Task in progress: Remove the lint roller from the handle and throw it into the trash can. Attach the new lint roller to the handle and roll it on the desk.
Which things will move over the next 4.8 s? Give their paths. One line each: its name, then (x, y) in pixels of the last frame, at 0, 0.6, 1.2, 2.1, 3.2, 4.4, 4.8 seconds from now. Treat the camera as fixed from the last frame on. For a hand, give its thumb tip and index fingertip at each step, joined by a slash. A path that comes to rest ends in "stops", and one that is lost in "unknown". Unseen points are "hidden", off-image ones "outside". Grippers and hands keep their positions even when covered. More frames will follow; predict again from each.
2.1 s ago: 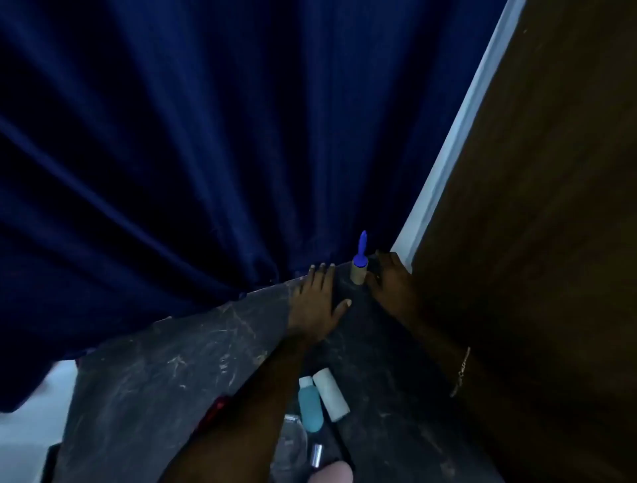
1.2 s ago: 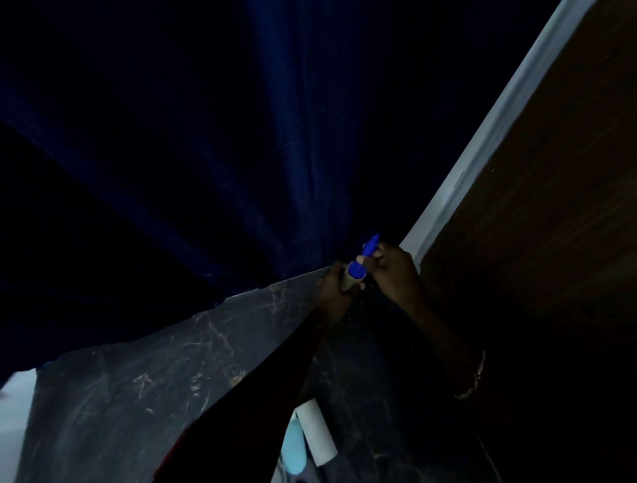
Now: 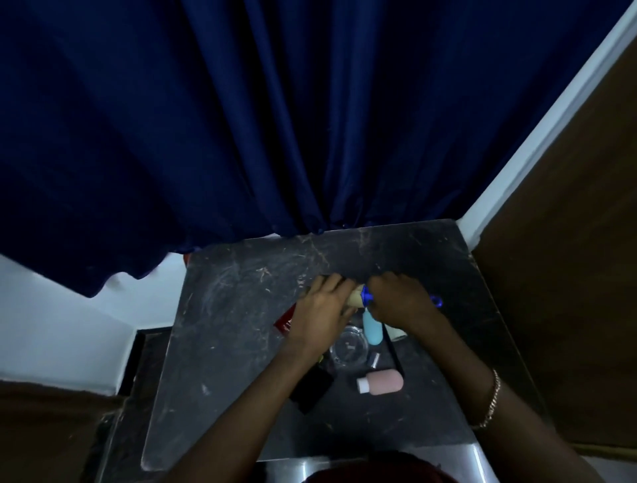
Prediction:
blue lint roller handle: (369, 296) (326, 320) (221, 362) outside outside (323, 372) (406, 327)
used brown cardboard lint roll: (353, 296) (238, 332) (139, 429) outside outside hidden hidden
left hand: (352, 312)/(353, 288) (240, 347)/(236, 320) (141, 422)/(139, 412) outside outside (297, 394)/(263, 345) (385, 343)/(360, 295)
right hand: (370, 303)/(374, 292) (333, 330)/(347, 334) (221, 373)/(216, 378) outside outside (320, 388)/(314, 382) (401, 341)/(395, 338)

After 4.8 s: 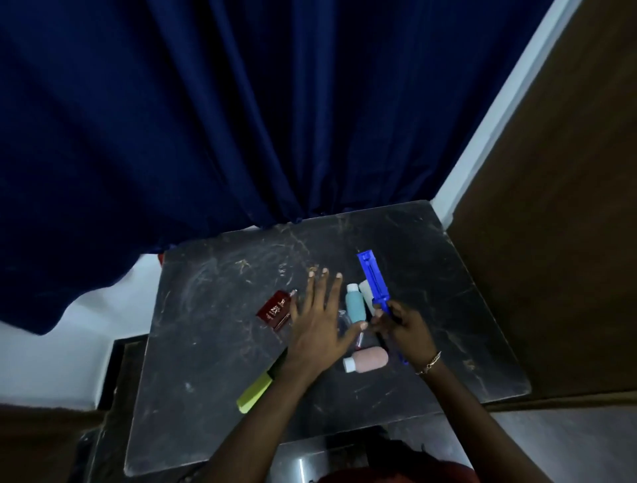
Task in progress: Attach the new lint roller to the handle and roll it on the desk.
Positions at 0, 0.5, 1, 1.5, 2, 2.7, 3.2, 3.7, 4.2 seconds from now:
blue lint roller handle: (382, 301) (419, 290) (424, 286) (409, 295) (377, 329) (332, 381) (335, 362) (369, 270) (435, 221)
new white lint roll: (367, 294) (377, 301) (380, 296) (352, 268) (311, 296) (310, 355) (303, 333) (348, 248) (430, 204)
left hand: (363, 318)/(335, 274) (372, 318)/(382, 288) (390, 304)/(384, 281) (362, 268)/(346, 256) (324, 319)/(316, 280) (297, 375)/(311, 339) (293, 353)/(310, 316) (330, 278)/(335, 226) (326, 254)/(301, 223)
right hand: (378, 315)/(372, 312) (419, 305)/(414, 299) (423, 304)/(420, 295) (410, 305)/(408, 306) (389, 347)/(383, 331) (336, 391)/(338, 379) (339, 381)/(346, 379) (379, 283)/(377, 292) (437, 232)/(442, 233)

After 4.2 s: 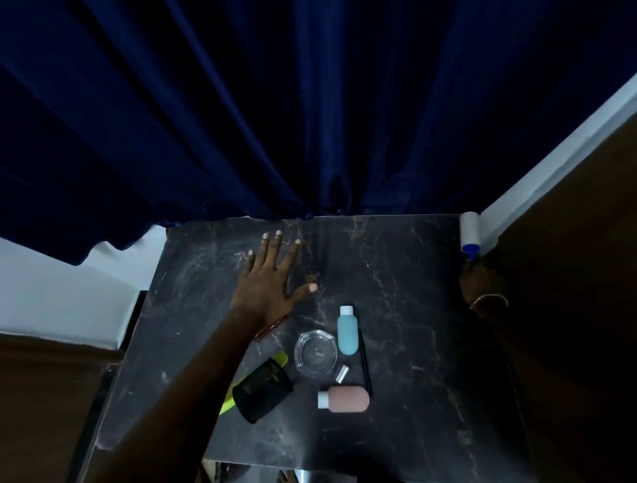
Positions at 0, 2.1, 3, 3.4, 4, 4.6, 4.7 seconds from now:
blue lint roller handle: (471, 252) (394, 273) (404, 263) (401, 262) (398, 261) (361, 287) (368, 281)
new white lint roll: (470, 229) (377, 256) (387, 246) (385, 245) (383, 243) (342, 271) (349, 265)
left hand: (314, 282)/(294, 236) (307, 280)/(285, 249) (314, 279)/(293, 246) (314, 279)/(291, 246) (302, 292)/(281, 256) (295, 300)/(273, 263) (296, 300)/(275, 263)
right hand: (470, 268)/(476, 268) (397, 284)/(399, 290) (412, 274)/(413, 281) unknown

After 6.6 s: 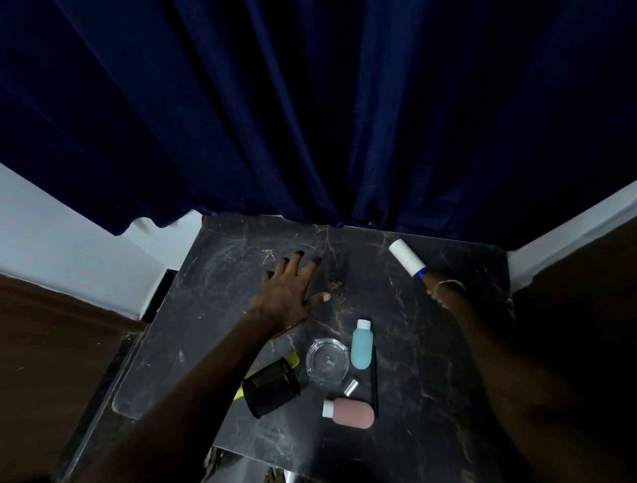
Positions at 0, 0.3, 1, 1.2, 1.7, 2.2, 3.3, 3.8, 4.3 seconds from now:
blue lint roller handle: hidden hidden (372, 310) (385, 304) (473, 246) (482, 234) (477, 239) stops
new white lint roll: hidden hidden (352, 294) (366, 286) (440, 258) (465, 254) (461, 258) stops
left hand: (330, 295)/(318, 254) (317, 293)/(305, 254) (339, 309)/(331, 268) (353, 310)/(358, 270) (447, 273)/(444, 252) (472, 268)/(466, 249) (450, 302)/(440, 260) (377, 339)/(364, 293) (297, 367)/(282, 324)

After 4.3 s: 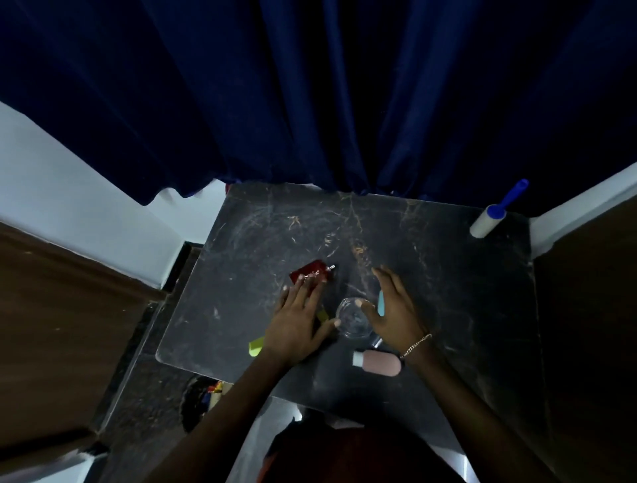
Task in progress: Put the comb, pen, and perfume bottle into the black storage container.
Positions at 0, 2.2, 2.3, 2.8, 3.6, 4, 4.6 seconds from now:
black mesh storage cup: hidden (327, 310) (326, 311) (300, 303) (268, 299) (254, 294) (246, 289)
dark blue pen: hidden (420, 328) (419, 305) (317, 266) (279, 273) (263, 267) (248, 272)
left hand: (337, 316)/(319, 279) (338, 339)/(320, 285) (338, 339)/(321, 285) (320, 327)/(301, 278) (287, 322)/(268, 277) (278, 316)/(255, 274) (251, 305)/(242, 269)
right hand: (360, 301)/(375, 269) (420, 323)/(430, 321) (422, 306)/(425, 303) (308, 282)/(319, 243) (275, 283)/(277, 253) (262, 272)/(276, 247) (260, 320)/(264, 281)

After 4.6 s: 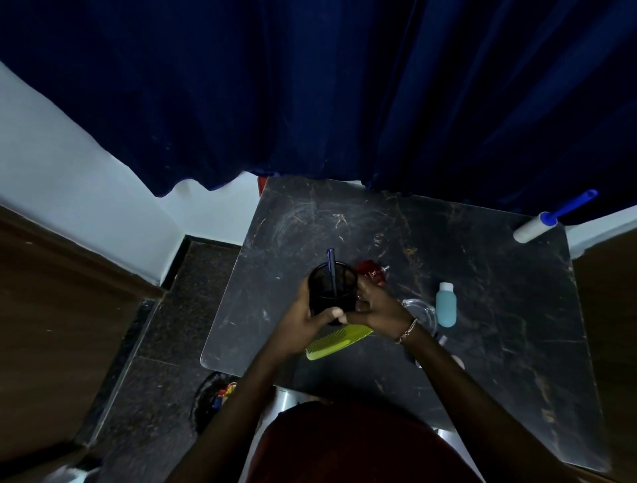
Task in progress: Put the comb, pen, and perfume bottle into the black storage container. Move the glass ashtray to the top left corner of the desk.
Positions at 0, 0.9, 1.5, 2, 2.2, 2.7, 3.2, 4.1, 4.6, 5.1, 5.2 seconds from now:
black mesh storage cup: (332, 291) (291, 189) stops
dark blue pen: (332, 272) (290, 176) stops
clear glass ashtray: (419, 317) (419, 317) (419, 317) (419, 317) (419, 317) (419, 317) (412, 319) (395, 316) (359, 295) (312, 269) (303, 265)
left hand: (343, 308)/(323, 269) (290, 207)/(286, 175) (285, 205)/(269, 171) (303, 243)/(286, 212) (334, 271)/(323, 234) (412, 328)/(402, 291) (409, 329)/(400, 325) (384, 321)/(384, 320) (354, 297)/(348, 287) (302, 270)/(298, 258) (293, 265)/(288, 253)
right hand: (345, 323)/(342, 282) (295, 209)/(298, 181) (288, 209)/(298, 178) (318, 241)/(335, 204) (346, 272)/(361, 232) (434, 329)/(442, 301) (428, 306)/(421, 300) (411, 308)/(413, 308) (378, 293)/(376, 283) (329, 265)/(328, 258) (319, 262)/(318, 254)

